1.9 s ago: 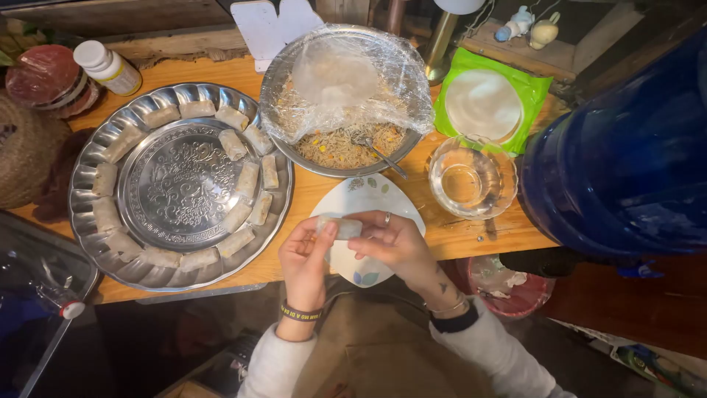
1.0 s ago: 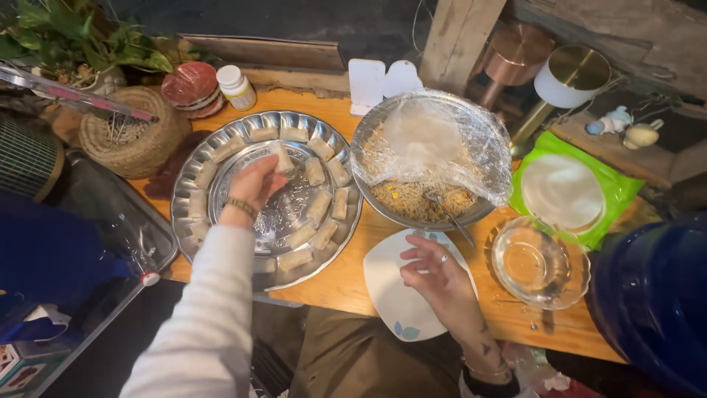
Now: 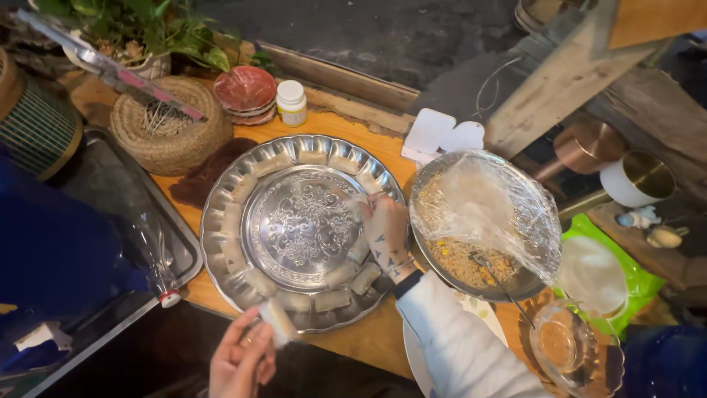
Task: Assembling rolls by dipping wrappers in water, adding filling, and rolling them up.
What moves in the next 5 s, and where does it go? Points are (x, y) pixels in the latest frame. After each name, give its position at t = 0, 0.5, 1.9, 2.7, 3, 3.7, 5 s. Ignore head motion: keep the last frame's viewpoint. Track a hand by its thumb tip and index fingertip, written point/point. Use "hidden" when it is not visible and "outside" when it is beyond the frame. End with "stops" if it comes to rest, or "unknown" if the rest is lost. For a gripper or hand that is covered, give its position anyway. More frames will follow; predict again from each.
translucent filled spring roll: (278, 323) (291, 333) (287, 339) (322, 218) (341, 188) (353, 186) (354, 192)
left hand: (268, 331)/(260, 309) (280, 341)/(274, 317) (276, 346)/(271, 320) (320, 221)/(305, 212) (335, 187)/(320, 189) (347, 185)/(337, 190) (348, 197)/(348, 200)
right hand: (358, 201)/(364, 208) (350, 208)/(359, 222) (350, 203)/(358, 204) (523, 304)/(512, 292) (566, 345)/(560, 336) (576, 352)/(570, 346) (593, 367)/(584, 360)

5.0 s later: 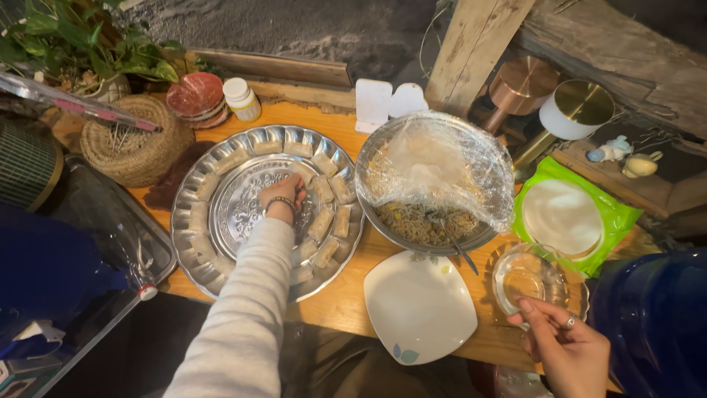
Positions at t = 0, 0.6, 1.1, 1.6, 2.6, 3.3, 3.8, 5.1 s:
left hand: (301, 179)/(300, 183) (222, 180)/(224, 181) (239, 220)/(242, 213) (280, 177)/(301, 166) (291, 172)/(309, 162) (292, 172)/(303, 166) (296, 169)/(309, 165) (281, 147)/(282, 141)
right hand: (526, 304)/(521, 299) (539, 308)/(536, 306) (546, 312)/(541, 312) (561, 323)/(557, 317) (565, 325)/(558, 317) (566, 328)/(560, 320) (563, 322)/(558, 316) (567, 324)/(566, 320)

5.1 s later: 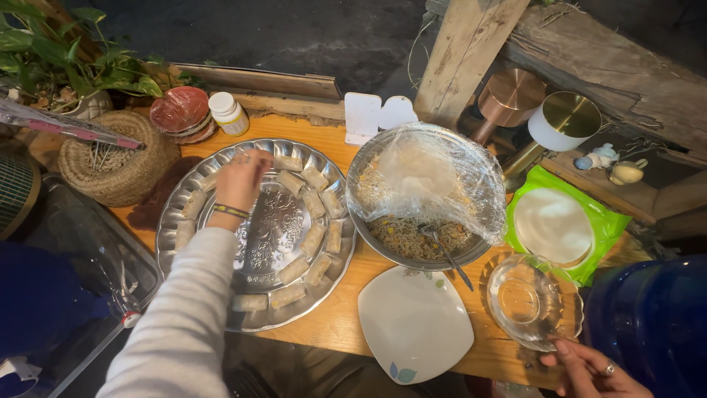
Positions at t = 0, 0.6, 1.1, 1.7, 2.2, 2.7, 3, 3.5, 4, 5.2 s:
softened round rice paper wrapper: (419, 169) (419, 169) (419, 169) (404, 168) (400, 168) (458, 162) (489, 194) (572, 241) (553, 341) (439, 327)
left hand: (267, 163)/(267, 157) (306, 314)/(314, 304) (361, 367)/(368, 359) (334, 351)/(344, 344) (334, 327)/(336, 320) (364, 306)/(370, 295) (381, 281)/(390, 269) (423, 212)/(425, 190) (406, 174)/(419, 177) (370, 329)/(387, 314)
right hand: (560, 341)/(558, 336) (554, 361)/(548, 346) (461, 207)/(459, 197) (418, 171)/(418, 163) (376, 168)/(379, 166) (473, 163)/(479, 159) (528, 169)/(529, 182) (620, 224)/(624, 222) (632, 355)/(637, 368) (500, 350)/(506, 334)

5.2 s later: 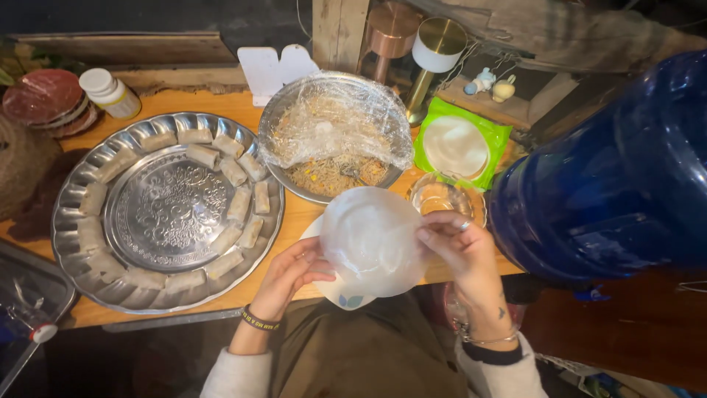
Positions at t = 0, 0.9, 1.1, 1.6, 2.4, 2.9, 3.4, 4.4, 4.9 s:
softened round rice paper wrapper: (373, 241) (355, 257) (354, 257) (352, 255) (352, 255) (355, 259) (351, 261) stops
left hand: (310, 256)/(326, 243) (314, 248)/(316, 238) (315, 247)/(315, 236) (305, 253)/(314, 248) (325, 258)/(330, 250) (320, 268)/(324, 255) (307, 269)/(316, 253) (321, 262)/(321, 245) (321, 263)/(322, 247)
right hand: (419, 234)/(422, 220) (385, 268)/(388, 259) (386, 268)/(389, 259) (396, 257)/(398, 248) (388, 253)/(387, 241) (387, 254)/(385, 246) (397, 266)/(388, 258) (389, 256)/(384, 242) (387, 257)/(385, 245)

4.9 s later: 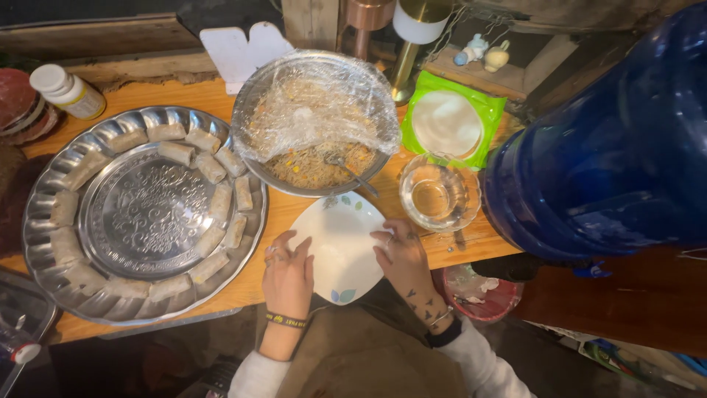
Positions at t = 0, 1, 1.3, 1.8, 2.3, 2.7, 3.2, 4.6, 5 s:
round translucent rice paper wrapper: hidden (445, 123) (444, 123) (439, 121) (468, 85) (452, 155) (399, 195) (353, 203) (305, 196)
round translucent rice paper wrapper: (446, 125) (446, 125) (447, 123) (441, 121) (468, 85) (451, 155) (398, 193) (376, 201) (462, 109)
left hand: (309, 258)/(308, 242) (293, 264)/(293, 249) (297, 263)/(297, 249) (296, 267)/(297, 252) (296, 265)/(298, 252) (368, 225)/(364, 194) (352, 217)/(346, 210) (301, 219)/(253, 189) (265, 222)/(228, 194)
right hand: (377, 247)/(374, 235) (422, 146)/(435, 130) (422, 147)/(437, 128) (449, 125)/(449, 124) (495, 94)/(498, 112) (514, 177)/(508, 180) (459, 212)/(459, 205) (430, 214)/(422, 203) (493, 118)/(509, 100)

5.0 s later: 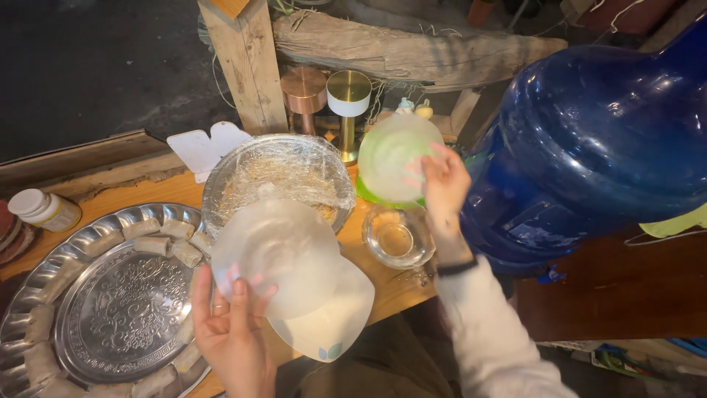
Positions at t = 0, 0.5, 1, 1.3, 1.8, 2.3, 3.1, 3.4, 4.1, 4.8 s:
round translucent rice paper wrapper: (275, 258) (357, 267) (413, 251) (409, 234) stops
round translucent rice paper wrapper: (400, 158) (398, 172) stops
left hand: (241, 288)/(205, 271) (321, 271)/(303, 252) (383, 271)/(393, 265) (386, 255)/(391, 255) (380, 257)/(392, 248) (381, 255)/(399, 248) (386, 262)/(396, 256) (395, 260)/(402, 255) (387, 259)/(397, 255) (395, 257)/(399, 255)
right hand: (424, 161)/(433, 146) (421, 213)/(397, 213) (454, 259)/(437, 256) (439, 257)/(419, 252) (425, 268)/(406, 251) (420, 267)/(410, 253) (435, 262)/(416, 247) (425, 267)/(412, 261) (439, 252)/(430, 255) (428, 262)/(420, 262)

